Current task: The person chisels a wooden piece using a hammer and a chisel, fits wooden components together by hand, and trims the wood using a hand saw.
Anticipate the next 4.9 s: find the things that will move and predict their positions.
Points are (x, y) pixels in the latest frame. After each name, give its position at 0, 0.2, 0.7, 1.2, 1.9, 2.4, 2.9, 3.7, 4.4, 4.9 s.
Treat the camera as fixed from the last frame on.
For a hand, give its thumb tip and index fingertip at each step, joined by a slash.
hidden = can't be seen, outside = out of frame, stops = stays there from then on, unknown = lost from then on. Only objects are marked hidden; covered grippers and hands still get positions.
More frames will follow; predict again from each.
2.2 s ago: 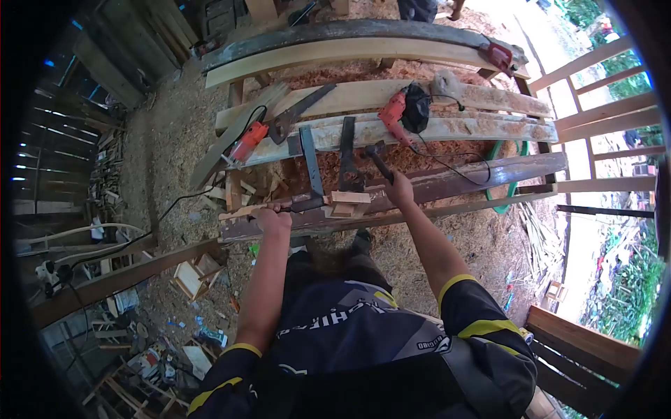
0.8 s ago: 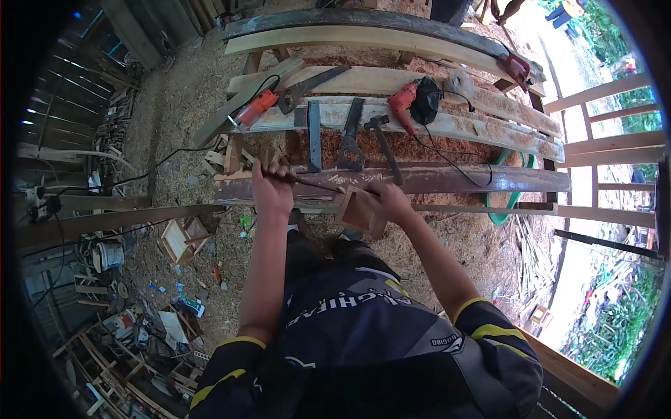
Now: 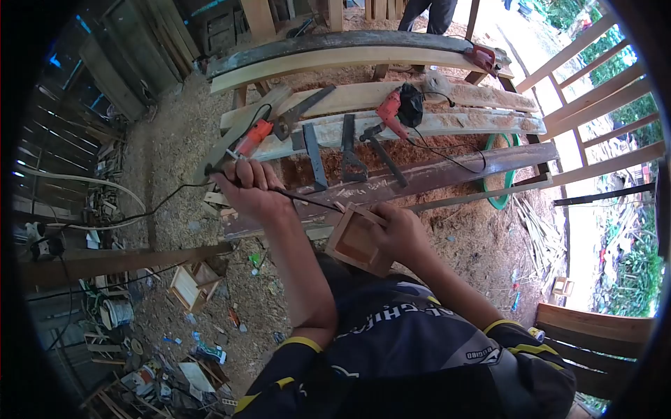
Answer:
dark metal chisel: (277, 190) (260, 204) (241, 209) (247, 205) (298, 154) (298, 138) (302, 128) stops
small wooden box piece: (362, 240) (344, 244) (319, 230) (334, 205) (343, 169) (333, 143) (323, 138) (294, 187) (270, 208) (258, 205)
small black hand saw: (350, 151) (350, 151) (350, 151) (350, 151) (350, 151) (350, 151) (350, 151) (350, 154) (355, 152) (321, 163)
left hand: (210, 173)/(235, 175) (197, 198)/(217, 194) (177, 234)/(203, 221) (199, 219)/(211, 213) (269, 151)/(270, 161) (282, 131)/(280, 138) (304, 130)/(311, 136) (299, 197)/(282, 176) (276, 221)/(265, 212) (251, 199)/(253, 210)
right hand: (366, 223)/(373, 218) (351, 228)/(360, 223) (332, 212)/(341, 205) (347, 198)/(353, 192) (354, 171)/(356, 174) (342, 150)/(344, 151) (329, 146)/(335, 151) (355, 187)/(349, 175) (345, 175)/(347, 163) (306, 158)/(310, 163)

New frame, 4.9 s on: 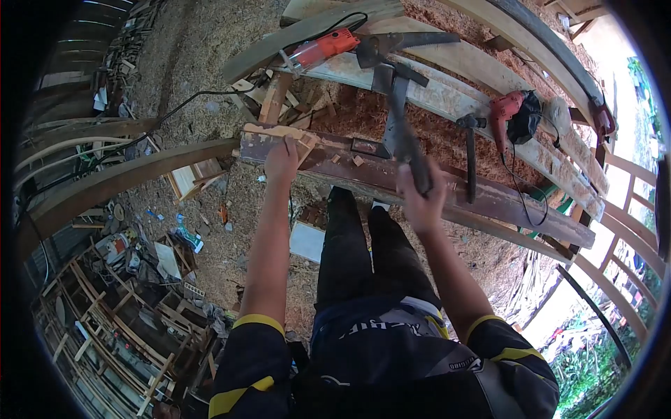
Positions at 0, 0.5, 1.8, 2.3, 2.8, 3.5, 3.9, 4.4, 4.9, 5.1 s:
small black hand saw: (405, 136) (339, 164) (312, 165) (323, 174) (306, 160) (322, 172) (317, 166) (315, 161) (329, 187) (310, 162)
right hand: (407, 162)/(408, 171) (352, 175)/(359, 182) (341, 177)/(351, 181) (348, 182)/(355, 187) (332, 169)/(339, 175) (340, 182)/(346, 189) (335, 178)/(342, 186) (333, 182)/(341, 193) (348, 205)/(355, 212) (334, 185)/(341, 194)

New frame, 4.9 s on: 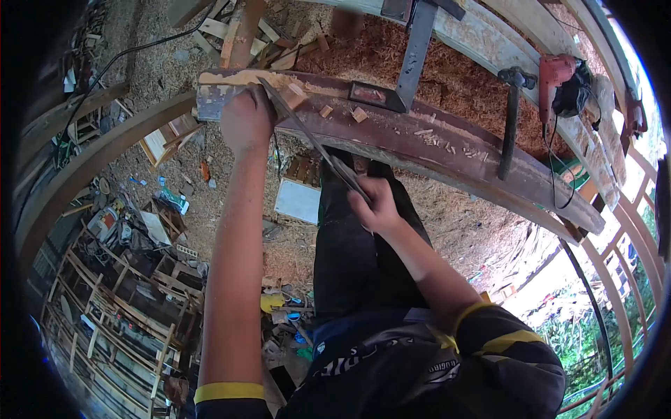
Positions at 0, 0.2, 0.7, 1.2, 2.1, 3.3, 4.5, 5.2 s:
small black hand saw: (318, 147) (292, 116) (306, 135) (321, 157) (298, 126) (297, 119) (320, 131) (300, 112)
left hand: (256, 83)/(253, 101) (258, 82)/(254, 100) (256, 82)/(254, 102) (261, 83)/(257, 102) (262, 83)/(256, 102) (262, 82)/(256, 101) (252, 71)/(249, 88) (253, 73)/(255, 94)
right hand: (344, 188)/(354, 195) (321, 160)/(333, 173) (328, 178)/(337, 187) (344, 204)/(352, 209) (321, 173)/(334, 184) (314, 148)/(322, 169) (344, 171)/(358, 187) (324, 141)/(343, 157)

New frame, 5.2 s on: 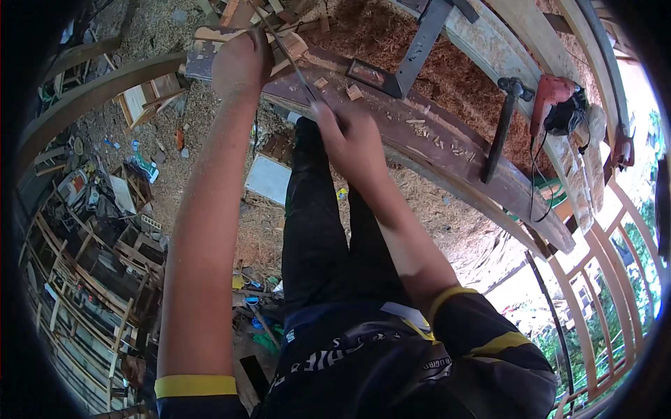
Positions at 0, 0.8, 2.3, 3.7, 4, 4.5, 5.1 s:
small black hand saw: (299, 73) (290, 57) (298, 74) (294, 60) (298, 66) (304, 90) (323, 112)
left hand: (256, 29)/(251, 53) (263, 28)/(254, 52) (269, 27)/(256, 48) (267, 24)/(259, 49) (270, 25)/(259, 48) (268, 25)/(258, 47) (273, 37)/(262, 57)
right hand: (319, 106)/(334, 128) (300, 89)/(306, 112) (309, 124)/(315, 145) (307, 95)/(308, 116) (310, 107)/(315, 129) (310, 127)/(317, 146) (342, 166)/(345, 188)

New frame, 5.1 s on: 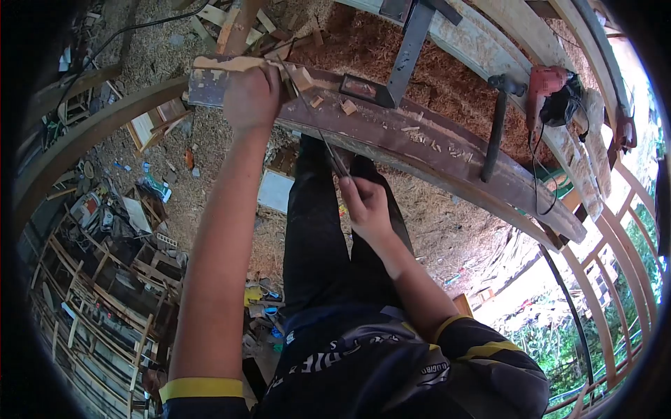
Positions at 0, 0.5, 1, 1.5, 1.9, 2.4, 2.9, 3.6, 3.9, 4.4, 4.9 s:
small wooden box piece: (286, 85) (288, 110) (307, 110) (355, 126) (354, 128) (343, 127) (324, 104) (343, 110) (344, 111) (332, 99) (347, 101)
small black hand saw: (319, 132) (446, 124) (468, 86) stops
left hand: (266, 65)/(258, 84) (310, 121)/(302, 117) (319, 125)/(301, 81) (361, 149)/(352, 93) (361, 153)/(347, 97) (353, 155)/(332, 94) (347, 137)/(294, 67) (346, 139)/(336, 72) (345, 137)/(337, 74) (333, 123)/(327, 71) (347, 124)/(342, 73)
right hand: (341, 180)/(346, 200) (438, 165)/(441, 178) (453, 122)/(463, 119) (389, 146)/(402, 110) (383, 146)/(395, 118) (382, 151)/(397, 154) (403, 113)/(418, 108) (379, 110)/(373, 83) (377, 107)/(375, 84) (428, 139)/(435, 120) (449, 138)/(464, 119)

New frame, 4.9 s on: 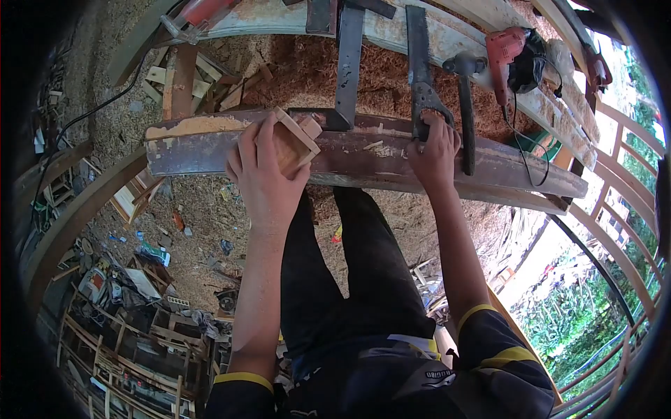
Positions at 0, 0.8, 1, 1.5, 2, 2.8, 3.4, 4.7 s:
small wooden box piece: (290, 141) (238, 148) (216, 137) (210, 130) (223, 129) (219, 133) (213, 129) (207, 130)
small black hand saw: (421, 78) (437, 86) (370, 106) (278, 168) (237, 156) (201, 157) (168, 127) (177, 115)
left hand: (299, 164)/(274, 114) (251, 166)/(216, 127) (232, 151)/(191, 125) (228, 128)/(186, 112) (194, 118)/(178, 111) (171, 127)/(152, 152) (173, 121)/(154, 141) (164, 138)/(153, 157)
right hand: (417, 143)/(426, 118) (419, 141)/(425, 133) (374, 174)/(384, 164) (287, 200)/(301, 190) (276, 191)/(282, 190) (233, 195)/(254, 196) (198, 166)/(218, 176) (195, 139)/(215, 137)

